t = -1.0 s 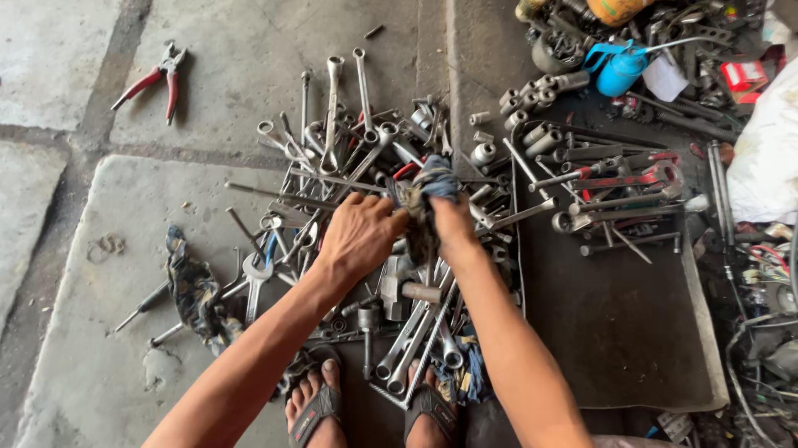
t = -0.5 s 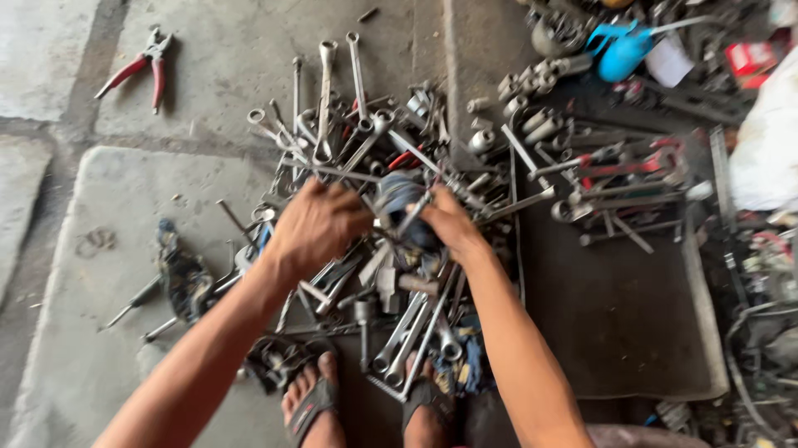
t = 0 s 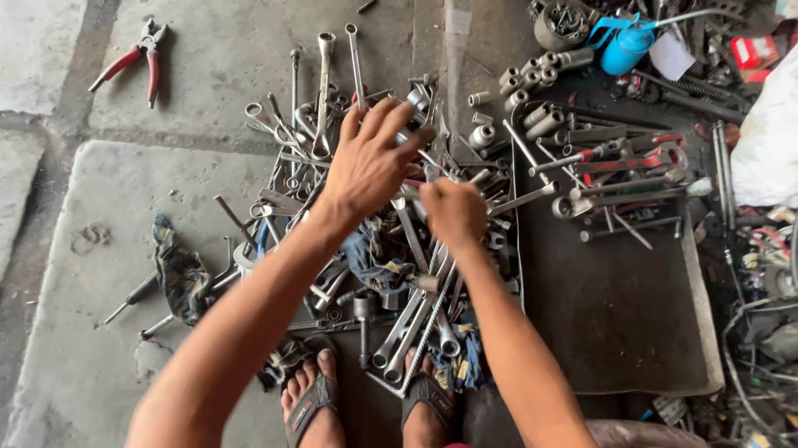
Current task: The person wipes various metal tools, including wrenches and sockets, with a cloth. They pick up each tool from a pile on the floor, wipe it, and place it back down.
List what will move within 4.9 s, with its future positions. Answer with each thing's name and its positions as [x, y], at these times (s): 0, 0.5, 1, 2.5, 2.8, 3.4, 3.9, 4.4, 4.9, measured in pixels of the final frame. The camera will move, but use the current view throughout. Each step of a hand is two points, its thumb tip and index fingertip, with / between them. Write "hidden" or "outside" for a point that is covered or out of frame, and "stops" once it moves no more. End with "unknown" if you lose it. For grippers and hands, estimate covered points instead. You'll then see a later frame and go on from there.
blue and yellow checkered cloth: [378, 253] [394, 231] [407, 114] [408, 129] [414, 121] [450, 131] [452, 131] stops
short-handled steel sledge hammer: [405, 284] [405, 284] [405, 284] [405, 284] [405, 284] [405, 284] [405, 284] [405, 284] [389, 267]
steel socket extension bar: [415, 187] [558, 169] hidden [549, 177] stops
left hand: [414, 167]/[425, 133] [373, 213]/[375, 201] [397, 81]/[365, 84] [391, 83]/[388, 70] [410, 91]/[410, 85] [348, 238]/[344, 246] [351, 233]/[347, 229] [366, 261]/[357, 252] [439, 299]/[440, 275]
right hand: [432, 188]/[438, 206] [581, 167]/[580, 181] [435, 104]/[453, 102] [472, 63]/[452, 68] [451, 94]/[404, 107] [503, 121]/[480, 117] stops

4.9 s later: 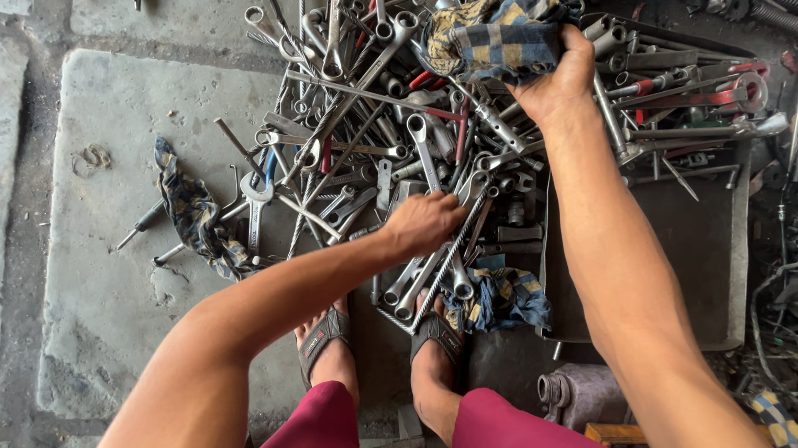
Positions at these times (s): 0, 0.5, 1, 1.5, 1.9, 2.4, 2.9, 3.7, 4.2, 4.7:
blue and yellow checkered cloth: [494, 44] [486, 45] [487, 58] [424, 62] [443, 48] [448, 90] [399, 103] [497, 101] [458, 104] [410, 106]
short-handled steel sledge hammer: [407, 205] [392, 203] [376, 179] [392, 37] [401, 39] [399, 122] [378, 95] [414, 116] [379, 79] [380, 104]
left hand: [458, 238]/[460, 212] [375, 237]/[382, 209] [372, 208]/[361, 201] [383, 105]/[375, 97] [398, 120]/[396, 91] [410, 171]/[405, 158] [367, 145]/[363, 150] [382, 152]/[374, 145] [385, 126]/[369, 122] [427, 172]/[389, 159]
right hand: [562, 24]/[526, 17] [549, 33]/[516, 29] [557, 17]/[496, 22] [419, 56]/[412, 29] [450, 33]/[432, 23] [442, 73]/[446, 65] [386, 91]/[397, 52] [473, 89]/[445, 86] [420, 105]/[396, 96] [404, 129]/[403, 110]

